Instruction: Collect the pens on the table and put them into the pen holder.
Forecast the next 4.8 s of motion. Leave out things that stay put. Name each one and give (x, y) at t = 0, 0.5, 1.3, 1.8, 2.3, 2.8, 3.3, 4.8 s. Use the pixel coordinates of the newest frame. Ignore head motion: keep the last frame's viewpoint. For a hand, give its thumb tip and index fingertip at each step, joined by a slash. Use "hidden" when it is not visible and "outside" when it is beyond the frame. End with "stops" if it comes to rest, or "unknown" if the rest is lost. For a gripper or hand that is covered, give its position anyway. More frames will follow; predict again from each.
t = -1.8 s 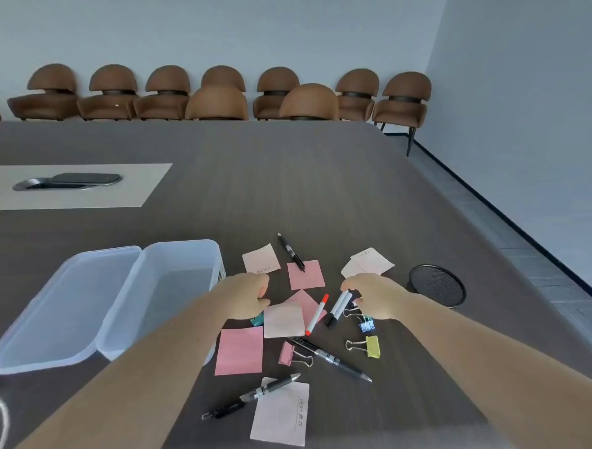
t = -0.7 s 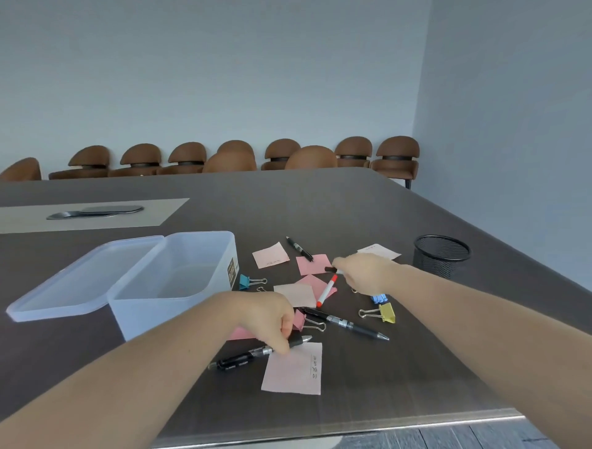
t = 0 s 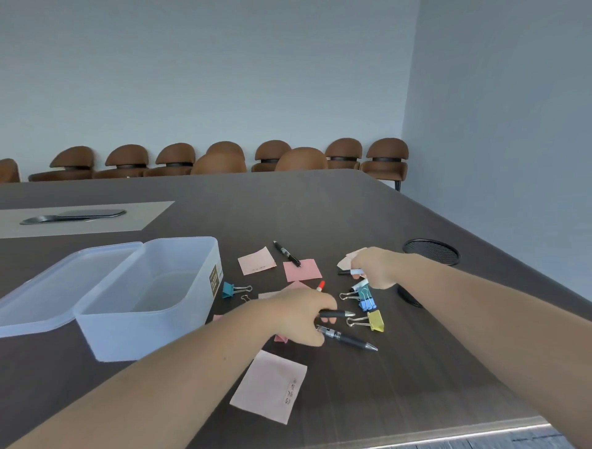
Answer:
black ballpoint pen: (330, 314) (323, 275) (295, 251) (254, 245) (249, 243) (259, 241) (273, 246) hidden
black ballpoint pen: (339, 336) (329, 279) (300, 253) (260, 245) (255, 241) (264, 239) (280, 248) hidden
black ballpoint pen: (287, 254) (287, 254) (287, 254) (283, 252) (293, 237) (327, 226) (304, 250) hidden
white pen with red cap: (320, 288) (305, 312) (289, 296) (265, 286) hidden hidden hidden hidden
white pens with black caps: (354, 272) (345, 263) (325, 234) (295, 244) (307, 243) (323, 243) (310, 265) (436, 255)
left hand: (319, 332)/(326, 323) (315, 283)/(312, 283) (297, 264)/(294, 272) (265, 255)/(265, 260) (263, 247)/(262, 254) (275, 233)/(273, 253) (288, 244)/(285, 258) (424, 200)/(415, 209)
right hand: (377, 275)/(360, 275) (360, 270)/(359, 269) (325, 241)/(332, 242) (295, 262)/(305, 253) (301, 257)/(311, 251) (313, 238)/(317, 243) (291, 262)/(303, 268) (429, 211)/(430, 216)

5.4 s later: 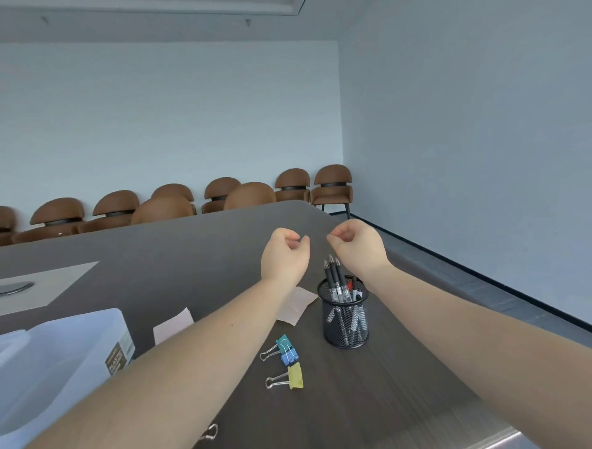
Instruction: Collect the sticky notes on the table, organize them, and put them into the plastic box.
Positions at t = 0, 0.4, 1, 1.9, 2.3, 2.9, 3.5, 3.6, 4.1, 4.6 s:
pale pink sticky note with writing: (173, 327) (173, 327) (173, 327) (173, 327) (173, 327) (182, 316) (184, 318) (186, 317) (168, 291) (230, 295)
pair of pale pink sticky notes: (296, 305) (296, 305) (296, 305) (282, 308) (272, 306) (264, 308) (264, 310) (259, 305) (246, 305) (261, 307)
pale pink sticky note: (205, 376) (205, 376) (205, 376) (209, 372) (188, 331) (191, 333) (191, 337) (190, 335) (175, 310) (228, 322)
pink sticky note: (208, 355) (208, 355) (208, 355) (227, 349) (208, 333) (202, 333) (203, 335) (202, 333) (193, 316) (240, 341)
left hand: (302, 234)/(296, 233) (251, 332)/(244, 337) (179, 372)/(151, 406) (221, 371)/(198, 351) (184, 323)/(177, 327) (185, 326)/(169, 327) (192, 331)/(158, 321) (195, 330)/(158, 326) (169, 299)/(164, 308) (233, 318)/(224, 317)
right hand: (333, 232)/(332, 231) (278, 291)/(283, 292) (255, 352)/(257, 351) (273, 302)/(300, 293) (268, 312)/(286, 296) (252, 314)/(276, 294) (255, 321)/(275, 305) (249, 311)/(263, 305) (248, 292)/(255, 297) (254, 304)/(266, 297)

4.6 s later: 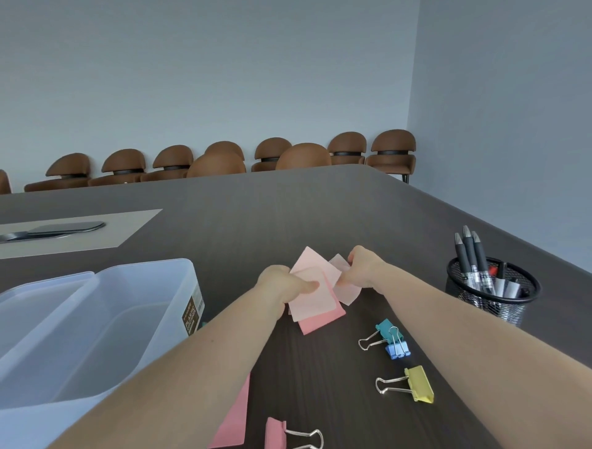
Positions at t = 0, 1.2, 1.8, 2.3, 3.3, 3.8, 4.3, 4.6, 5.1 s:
pale pink sticky note with writing: (312, 261) (285, 264) (235, 236) (190, 238) (197, 245) (185, 272) (235, 425) (268, 442) (253, 392)
pair of pale pink sticky notes: (345, 280) (359, 273) (296, 325) (222, 397) (258, 368) (305, 333) (360, 402) (371, 405) (380, 393)
pale pink sticky note: (312, 293) (296, 296) (235, 271) (192, 279) (196, 288) (182, 319) outside outside outside
pink sticky note: (324, 318) (313, 310) (238, 312) (201, 323) (200, 338) (189, 377) outside outside outside
pink sticky note: (234, 418) (234, 418) (234, 418) (234, 418) (223, 389) (259, 357) (309, 440) (323, 445) (330, 433)
left hand: (316, 289)/(302, 286) (294, 289)/(268, 275) (221, 256)/(216, 259) (181, 265)/(174, 266) (185, 271)/(180, 268) (172, 298)/(167, 296) outside/(223, 444) outside outside/(229, 417)
right hand: (337, 276)/(350, 268) (361, 261)/(363, 268) (288, 320)/(291, 310) (216, 389)/(249, 347) (255, 365)/(269, 339) (296, 337)/(304, 315) (344, 410)/(343, 370) (353, 414)/(354, 371) (362, 396)/(358, 354)

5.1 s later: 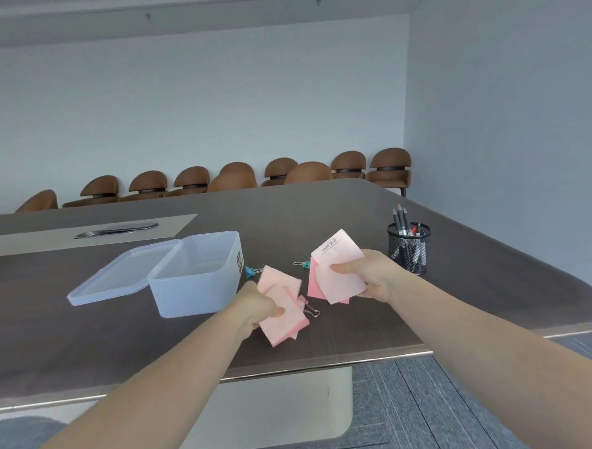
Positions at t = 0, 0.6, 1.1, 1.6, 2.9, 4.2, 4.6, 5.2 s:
pale pink sticky note with writing: (280, 279) (294, 233) hidden hidden hidden hidden hidden hidden
pair of pale pink sticky notes: (339, 267) (329, 251) (306, 233) (306, 236) hidden hidden hidden hidden
pale pink sticky note: (281, 316) (290, 259) hidden hidden hidden hidden hidden hidden
pink sticky note: (298, 328) (302, 276) hidden hidden hidden hidden hidden hidden
pink sticky note: (316, 282) (311, 267) hidden hidden hidden hidden hidden hidden
stack of pink sticky notes: hidden hidden (302, 239) (302, 243) (301, 253) (307, 255) stops
left hand: (280, 313)/(268, 296) (292, 259)/(292, 251) (306, 246)/(304, 236) (311, 247)/(304, 239) (311, 238)/(302, 238) (307, 260)/(311, 247) (303, 229)/(301, 232) (307, 236)/(299, 242)
right hand: (331, 270)/(331, 258) (320, 250)/(325, 240) (302, 234)/(314, 229) (315, 248)/(314, 236) (307, 229)/(306, 236) (317, 225)/(315, 237) (314, 233)/(312, 234) (319, 228)/(312, 235)

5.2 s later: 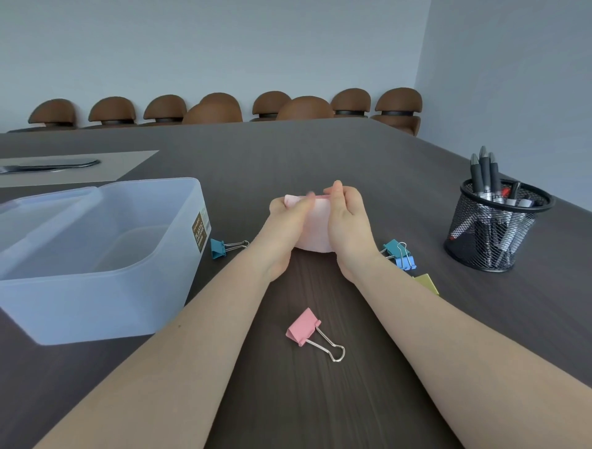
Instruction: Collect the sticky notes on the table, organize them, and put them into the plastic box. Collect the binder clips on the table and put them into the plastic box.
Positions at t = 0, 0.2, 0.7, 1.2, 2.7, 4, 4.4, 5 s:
stack of pink sticky notes: (312, 223) (311, 223) (311, 220) (215, 148) (159, 233) (139, 236) stops
pink binder clip: (304, 328) (304, 328) (304, 328) (304, 328) (304, 328) (314, 305) (319, 317) hidden
left hand: (318, 194)/(301, 202) (306, 233)/(303, 214) (285, 227)/(297, 219) (173, 148)/(192, 139) (151, 237)/(143, 246) (251, 270)/(255, 246) (246, 243)/(245, 234) (272, 233)/(253, 230)
right hand: (340, 181)/(324, 191) (340, 180)/(322, 191) (337, 195)/(329, 192) (270, 196)/(260, 201) (168, 218)/(178, 236) (292, 314)/(297, 306) (298, 283)/(318, 285) (336, 240)/(376, 279)

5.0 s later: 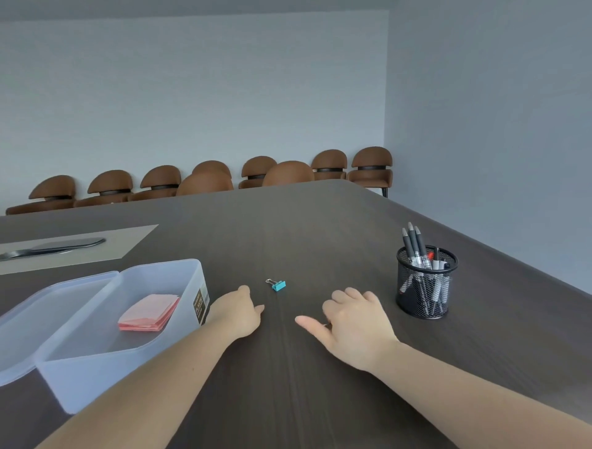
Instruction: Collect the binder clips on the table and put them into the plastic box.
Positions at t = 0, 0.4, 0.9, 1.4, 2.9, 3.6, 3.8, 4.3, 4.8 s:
yellow binder clip: hidden hidden hidden hidden hidden hidden hidden (167, 315) (157, 382)
left hand: (258, 300)/(243, 298) (281, 281)/(277, 257) (293, 285)/(281, 283) (307, 283)/(320, 281) (333, 303)/(318, 298) (185, 261)/(164, 276) (126, 281)/(109, 295) (136, 320)/(98, 335) (138, 336)/(113, 343)
right hand: (302, 307)/(338, 334) (333, 312)/(348, 307) (339, 313)/(359, 326) (351, 302)/(372, 318) (368, 296)/(380, 309) (205, 274)/(213, 283) (165, 285)/(165, 291) (144, 307)/(145, 312) (153, 309)/(155, 317)

